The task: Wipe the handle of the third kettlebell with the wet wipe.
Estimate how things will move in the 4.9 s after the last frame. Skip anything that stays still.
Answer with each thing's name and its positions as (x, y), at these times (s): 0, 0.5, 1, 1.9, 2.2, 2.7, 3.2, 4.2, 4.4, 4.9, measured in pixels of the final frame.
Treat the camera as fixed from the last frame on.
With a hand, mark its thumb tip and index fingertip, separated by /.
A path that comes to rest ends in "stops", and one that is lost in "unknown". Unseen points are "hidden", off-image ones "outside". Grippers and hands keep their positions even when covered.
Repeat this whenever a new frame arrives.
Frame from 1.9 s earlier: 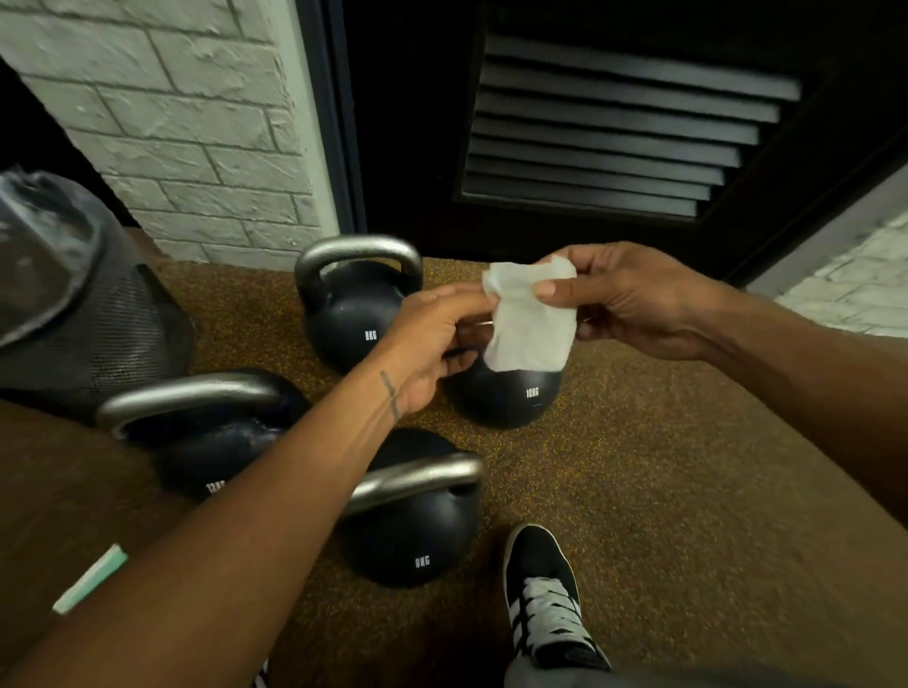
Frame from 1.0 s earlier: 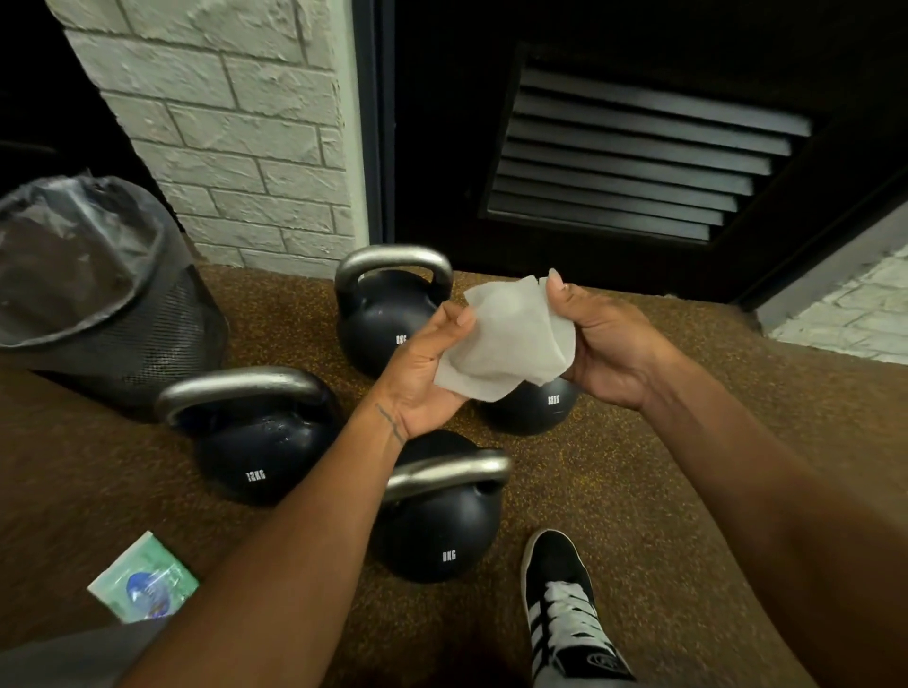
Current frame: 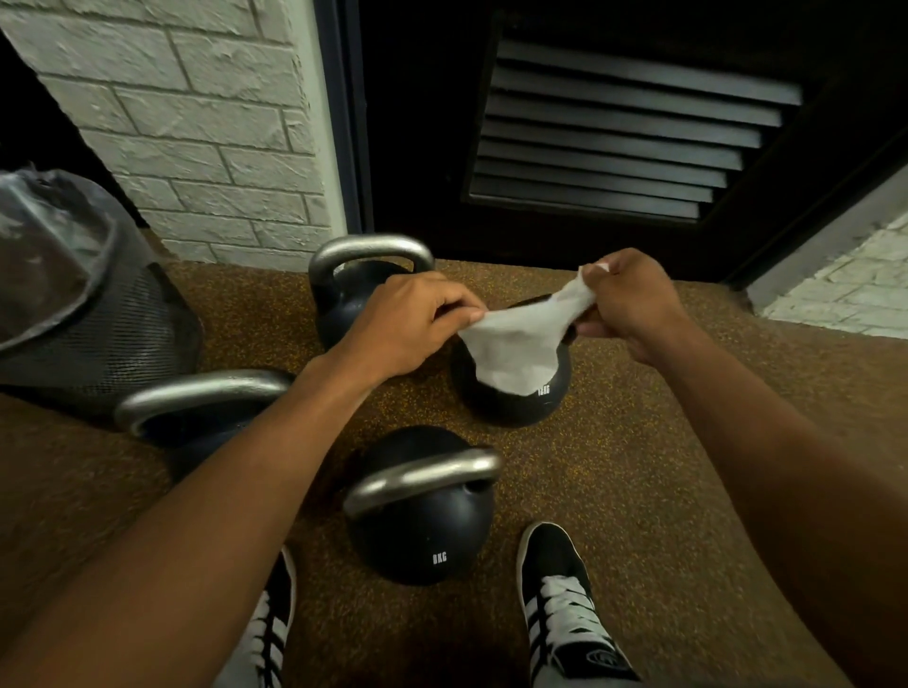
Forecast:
white wet wipe: (519, 340) (489, 325) (459, 300) (485, 342) (458, 337) (430, 324) (418, 314) (459, 239) (463, 221) (423, 255)
left hand: (477, 310)/(483, 304) (448, 320)/(442, 313) (409, 272)/(397, 272) (462, 327)/(475, 313) (452, 300)/(432, 275) (421, 306)/(429, 286) (392, 273)/(398, 274) (404, 268)/(391, 241) (409, 278)/(389, 225) (400, 296)/(384, 233)
right hand: (587, 268)/(586, 270) (550, 280)/(538, 294) (538, 284)/(531, 302) (509, 257)/(492, 282) (532, 283)/(468, 316) (452, 325)/(459, 317) (441, 282)/(448, 284) (475, 223)/(471, 216) (475, 215)/(476, 198) (420, 276)/(430, 259)

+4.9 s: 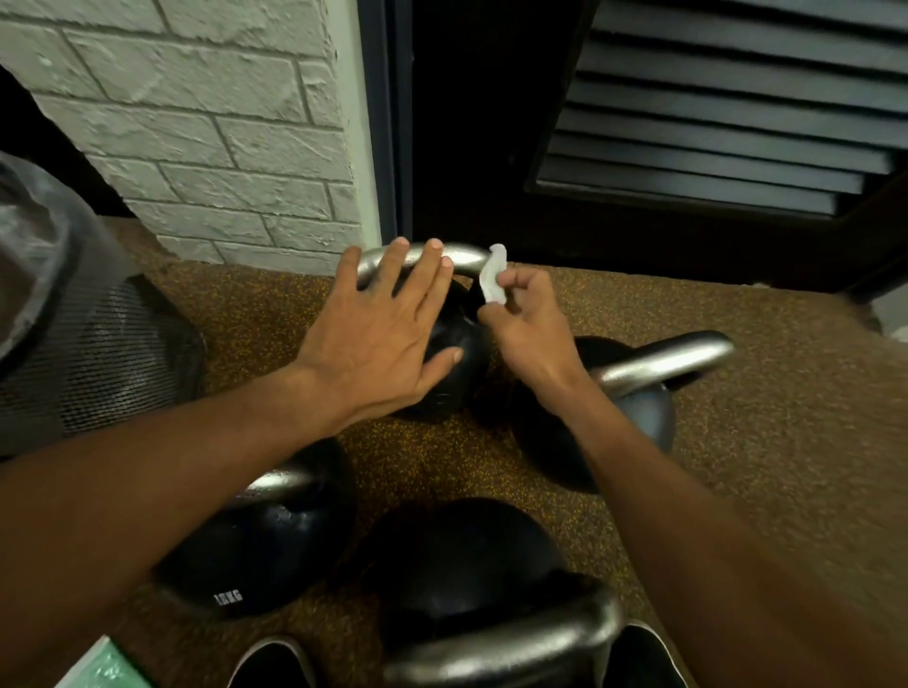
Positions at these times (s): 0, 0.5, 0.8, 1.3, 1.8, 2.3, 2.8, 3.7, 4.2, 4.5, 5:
white wet wipe: (492, 274) (479, 260) (489, 269) (479, 258) (483, 264) (477, 261) (490, 269) (473, 258) (479, 272) (483, 260) (482, 271)
left hand: (466, 341)/(441, 245) (479, 347)/(442, 249) (466, 323)/(440, 233) (468, 345)/(446, 233) (478, 349)/(446, 232) (480, 351)/(447, 233) (475, 351)/(447, 231) (475, 357)/(443, 232) (466, 353)/(444, 231) stops
right hand: (488, 304)/(500, 278) (495, 264)/(494, 251) (479, 280)/(488, 244) (476, 278)/(481, 237) (476, 280)/(478, 245) (469, 277)/(467, 237) (493, 286)/(461, 273) (481, 216)/(449, 226) (440, 197)/(446, 291) (474, 209)/(436, 258) (479, 284)/(501, 233)

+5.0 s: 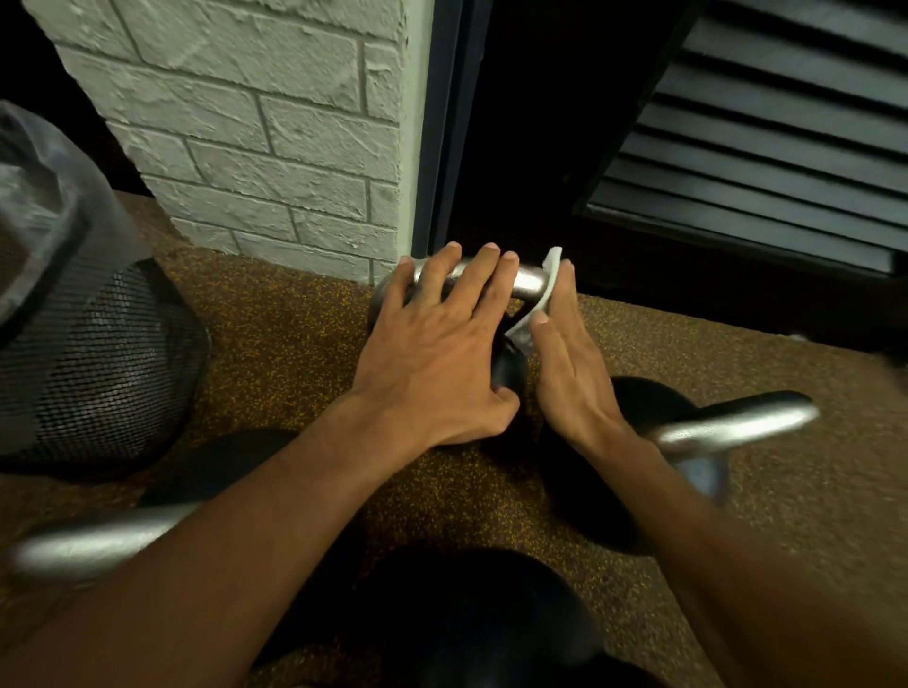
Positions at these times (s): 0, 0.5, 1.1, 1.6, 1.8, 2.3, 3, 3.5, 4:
white wet wipe: (542, 296) (544, 302) (533, 283) (535, 286) (540, 294) (531, 288) (542, 288) (520, 281) (529, 280)
left hand: (515, 386)/(509, 244) (510, 389)/(509, 247) (481, 384)/(513, 239) (481, 387)/(511, 240) (483, 389)/(512, 239) (485, 394)/(511, 243) (488, 394)/(514, 244) (474, 344)/(480, 225) (464, 363)/(466, 237)
right hand: (540, 311)/(566, 256) (524, 342)/(566, 268) (529, 300)/(548, 245) (525, 303)/(541, 251) (528, 309)/(542, 262) (523, 286)/(505, 267) (499, 217)/(495, 298) (513, 302)/(532, 241) (518, 311)/(545, 248)

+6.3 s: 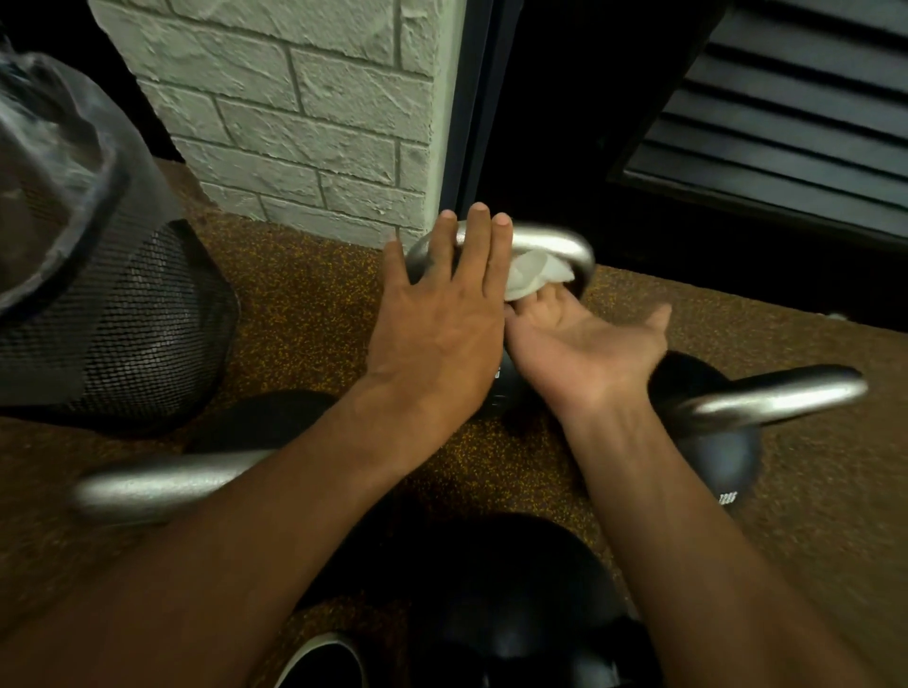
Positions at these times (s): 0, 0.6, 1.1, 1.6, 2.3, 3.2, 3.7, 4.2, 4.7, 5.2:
white wet wipe: hidden hidden hidden (528, 253) (539, 248) (534, 252) (561, 238) (539, 227) (567, 239) (502, 260)
left hand: (488, 326)/(500, 202) (482, 330)/(501, 201) (479, 334)/(499, 201) (482, 341)/(509, 207) (507, 285)/(517, 187) (517, 186)/(529, 182) (583, 299)/(559, 206) (552, 322)/(561, 220) (574, 312)/(569, 222) (524, 157)/(512, 260)

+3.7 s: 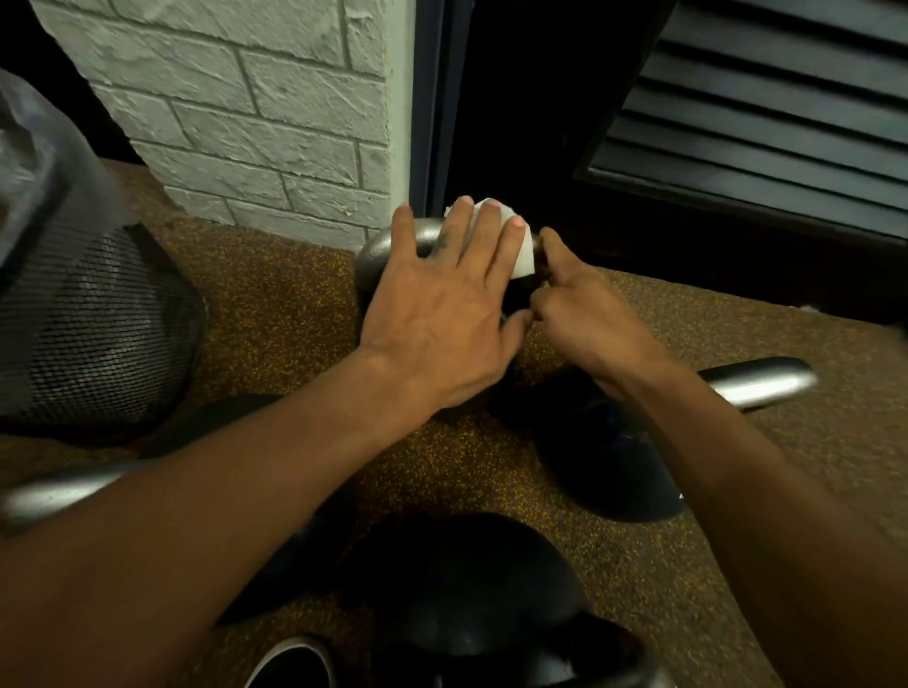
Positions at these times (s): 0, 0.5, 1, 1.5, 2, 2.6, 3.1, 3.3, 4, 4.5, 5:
white wet wipe: (506, 237) (484, 226) (514, 238) (453, 259) (438, 270) (451, 265) (428, 264) (422, 226) (454, 223) (464, 224) (476, 225)
left hand: (529, 297)/(505, 205) (501, 321)/(506, 218) (520, 310)/(518, 220) (468, 156)/(464, 260) (480, 200)/(454, 244) (496, 173)/(489, 231) (469, 165)/(456, 243) (474, 313)/(437, 211) (481, 340)/(482, 223) (465, 337)/(498, 234) (463, 343)/(501, 242)
right hand: (531, 294)/(547, 218) (529, 304)/(539, 234) (530, 312)/(536, 236) (531, 307)/(537, 238) (534, 307)/(542, 243) (528, 308)/(540, 236) (530, 310)/(529, 245) (531, 311)/(542, 240) (531, 308)/(542, 240) (530, 305)/(525, 244) (521, 299)/(522, 239)

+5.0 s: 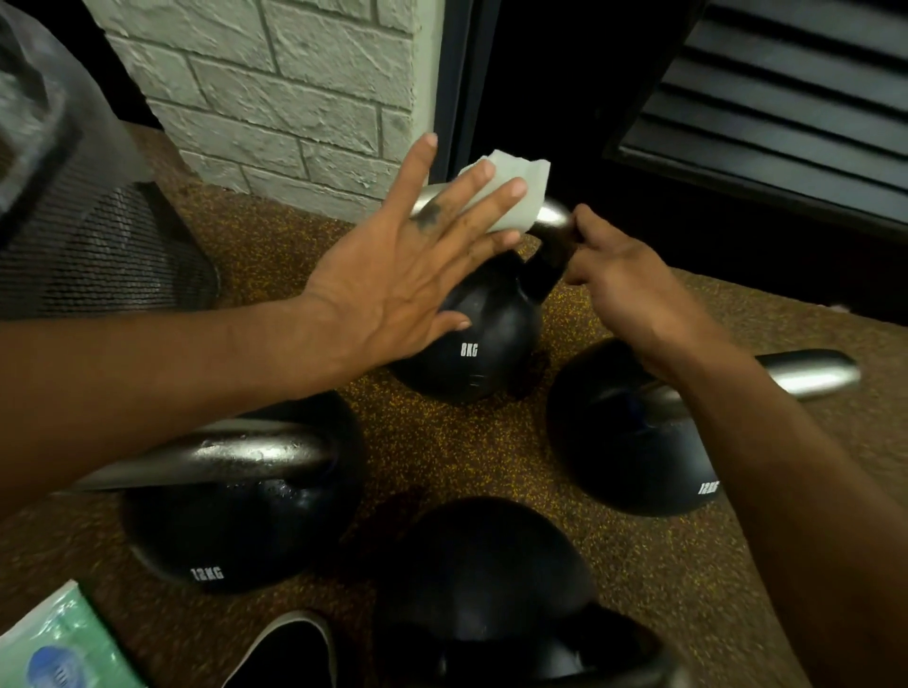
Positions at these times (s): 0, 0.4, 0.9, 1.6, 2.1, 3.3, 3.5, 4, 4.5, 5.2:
white wet wipe: (506, 192) (475, 201) (441, 210) (446, 206) (470, 203) (433, 247) (432, 244) (416, 261) (405, 253) (390, 243)
left hand: (484, 319)/(531, 212) (485, 339)/(480, 214) (447, 342)/(393, 247) (422, 252)/(385, 226) (480, 291)/(464, 180) (366, 263)/(420, 236) (366, 261)/(426, 225) (468, 109)/(446, 270) (437, 115)/(423, 179) (318, 250)/(397, 242)
right hand: (548, 275)/(552, 214) (513, 247)/(501, 183) (448, 230)/(457, 165) (425, 251)/(440, 146) (529, 259)/(554, 154) (535, 290)/(564, 183) (540, 291)/(564, 184) (540, 288)/(566, 183) (536, 288)/(568, 179) (546, 281)/(572, 182)

